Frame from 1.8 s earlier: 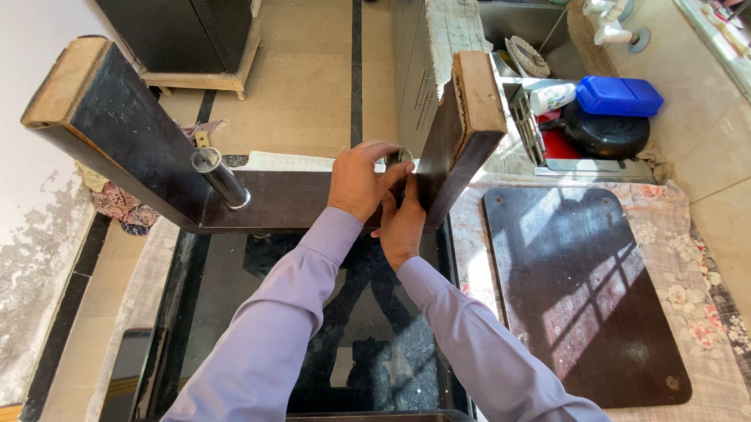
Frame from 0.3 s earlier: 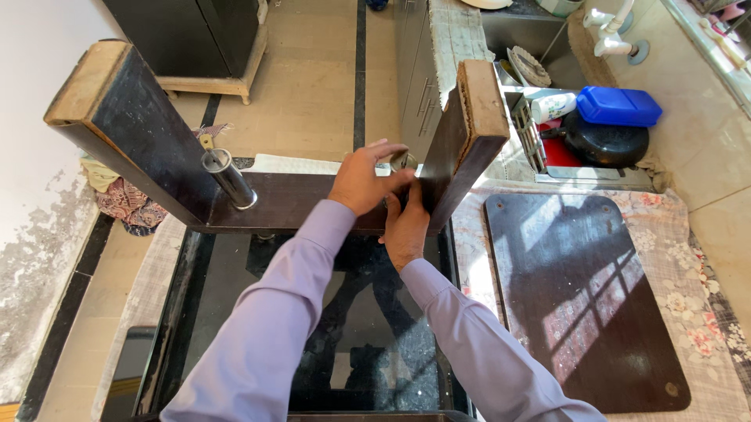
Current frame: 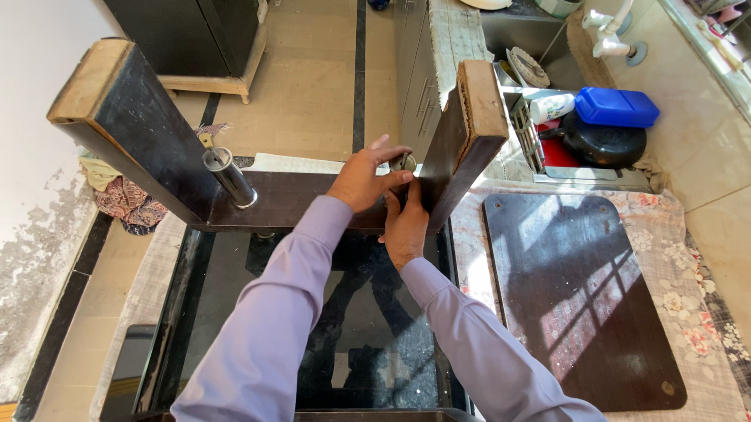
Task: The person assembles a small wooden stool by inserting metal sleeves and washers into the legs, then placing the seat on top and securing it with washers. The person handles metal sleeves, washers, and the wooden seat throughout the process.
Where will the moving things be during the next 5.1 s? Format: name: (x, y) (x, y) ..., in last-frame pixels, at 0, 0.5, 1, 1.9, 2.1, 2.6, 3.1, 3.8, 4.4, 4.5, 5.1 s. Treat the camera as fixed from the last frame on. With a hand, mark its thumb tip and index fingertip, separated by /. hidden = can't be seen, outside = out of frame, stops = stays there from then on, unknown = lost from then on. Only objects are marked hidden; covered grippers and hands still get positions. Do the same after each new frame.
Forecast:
left hand: (411, 178)/(409, 148) (403, 195)/(376, 128) (418, 394)/(387, 325) outside outside outside outside outside outside outside outside
right hand: (387, 193)/(402, 176) (386, 222)/(418, 173) (521, 367)/(537, 311) outside outside outside outside outside outside outside outside

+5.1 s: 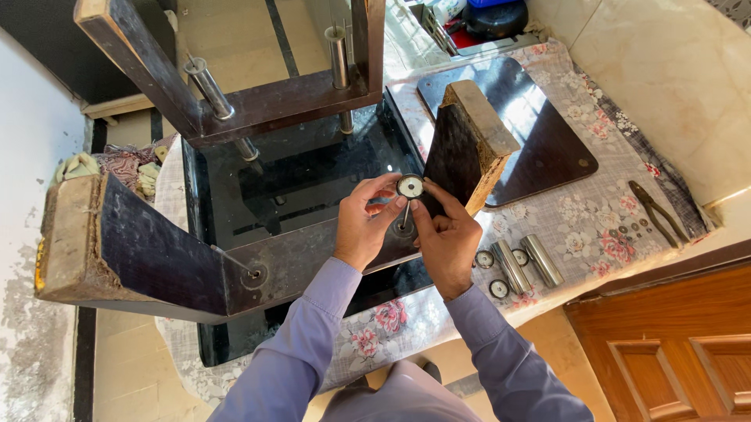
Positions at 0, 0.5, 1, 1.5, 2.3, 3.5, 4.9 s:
round metal end cap with black rim: (410, 186) (409, 218) (406, 225) (405, 226) (405, 226) (405, 226) hidden
shiny steel tube sleeve: (541, 260) (541, 260) (541, 260) (541, 260) (541, 260) (552, 246) (432, 191)
left hand: (406, 200)/(399, 177) (401, 228)/(398, 211) (397, 227)/(396, 217) (396, 229)/(397, 215) (430, 273)/(431, 257) (561, 265)/(546, 251) (434, 204)/(426, 166)
right hand: (414, 205)/(424, 182) (411, 229)/(419, 213) (408, 242)/(417, 223) (406, 244)/(420, 226) (453, 275)/(467, 253) (570, 267)/(564, 263) (421, 205)/(433, 168)

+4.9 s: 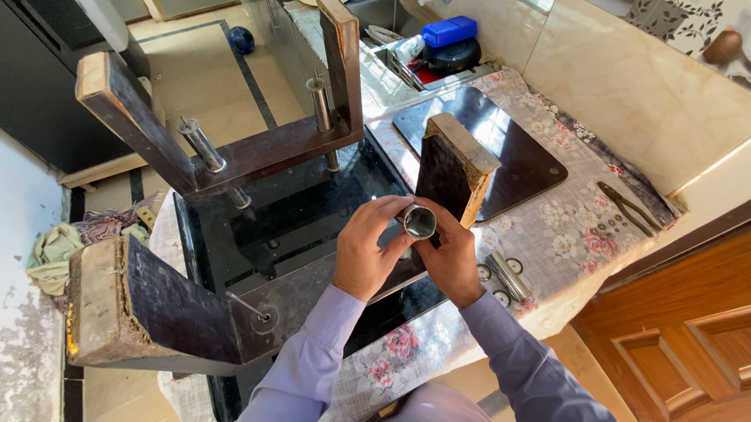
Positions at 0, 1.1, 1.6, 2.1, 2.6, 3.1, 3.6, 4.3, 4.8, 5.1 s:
shiny steel tube sleeve: (417, 222) (413, 235) (415, 233) (414, 232) (414, 233) (414, 233) (414, 234) (414, 233) (411, 236) (415, 231)
left hand: (419, 233)/(409, 200) (397, 261)/(394, 218) (396, 261)/(393, 223) (402, 264)/(394, 222) stops
right hand: (408, 235)/(415, 200) (402, 256)/(410, 230) (405, 256)/(411, 229) (394, 247)/(413, 215) (395, 243)/(410, 225) (393, 246)/(411, 228) (396, 245)/(406, 223) (395, 245)/(405, 227) (392, 244)/(402, 219) (390, 241)/(409, 227)

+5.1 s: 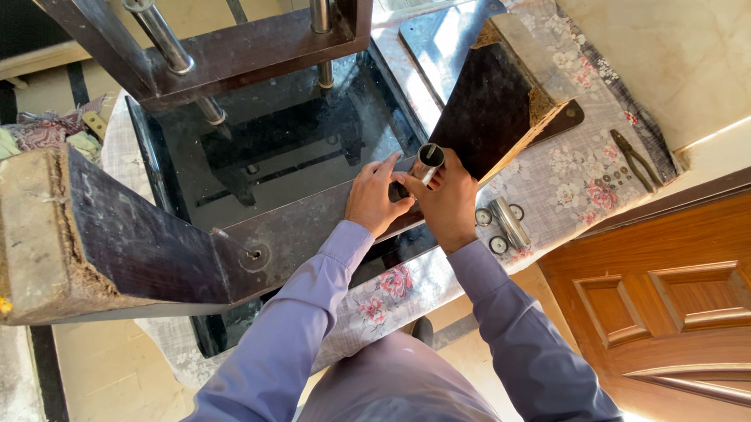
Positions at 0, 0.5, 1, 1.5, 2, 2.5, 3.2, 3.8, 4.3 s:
round metal end cap with black rim: (514, 212) (514, 212) (514, 212) (514, 212) (537, 205) (526, 201) (481, 168) (446, 150) (439, 153)
left hand: (410, 202)/(395, 153) (414, 201)/(400, 153) (518, 248)/(523, 224) (528, 234)/(522, 215) (528, 230)/(518, 215) (525, 209)/(512, 194) (446, 183)/(414, 144) (440, 181)/(425, 151) (439, 182)/(426, 153)
right hand: (400, 179)/(423, 163) (441, 213)/(461, 177) (548, 226)/(553, 212) (526, 226)/(531, 201) (539, 217)/(545, 199) (535, 223)/(543, 186) (471, 189)/(488, 146) (435, 166)/(452, 137) (426, 169)/(442, 143)

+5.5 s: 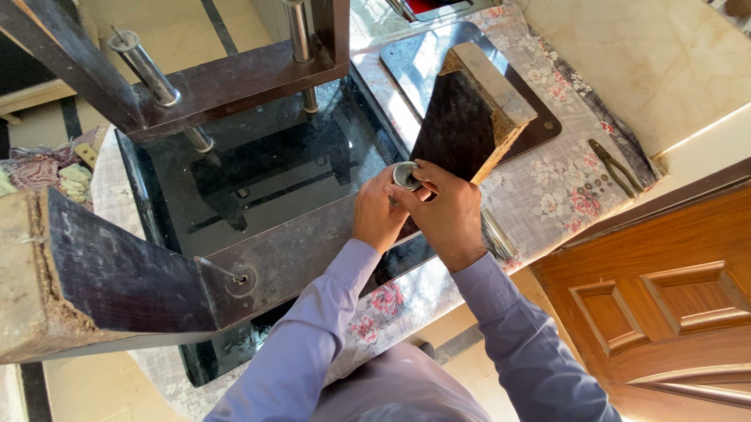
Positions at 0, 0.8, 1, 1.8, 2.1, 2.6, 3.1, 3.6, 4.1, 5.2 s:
right hand: (394, 192)/(415, 163) (392, 187)/(411, 165) (394, 189)/(409, 165) (401, 190)/(403, 158) (385, 185)/(407, 156) (395, 185)/(409, 157) (398, 187)/(405, 157) (394, 185)/(411, 159) (403, 187)/(406, 153) (396, 189)/(393, 157)

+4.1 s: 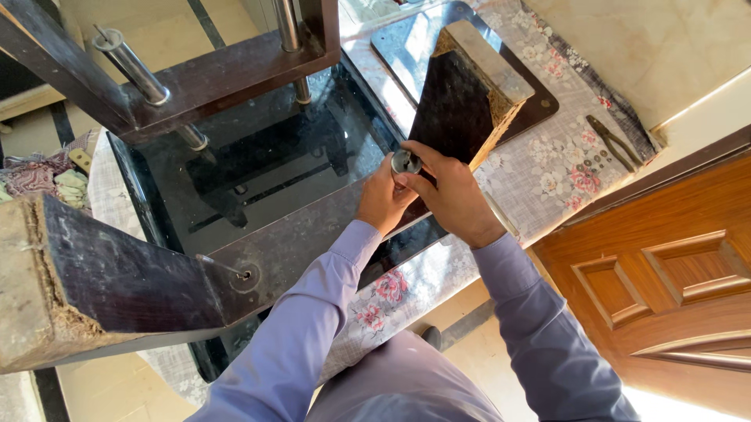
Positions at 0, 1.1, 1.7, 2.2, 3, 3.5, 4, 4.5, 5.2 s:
left hand: (420, 181)/(405, 166) (425, 187)/(414, 165) (423, 187)/(413, 166) (420, 177)/(413, 169) (426, 182)/(419, 163) (386, 225)/(384, 195) (487, 255)/(491, 232) (490, 256)/(479, 237) (498, 247)/(488, 238)
right hand: (402, 177)/(403, 143) (394, 180)/(391, 148) (391, 184)/(391, 146) (391, 170)/(405, 144) (390, 179)/(412, 140) (451, 211)/(463, 176) (525, 236)/(527, 217) (511, 260)/(507, 247) (514, 261)/(518, 236)

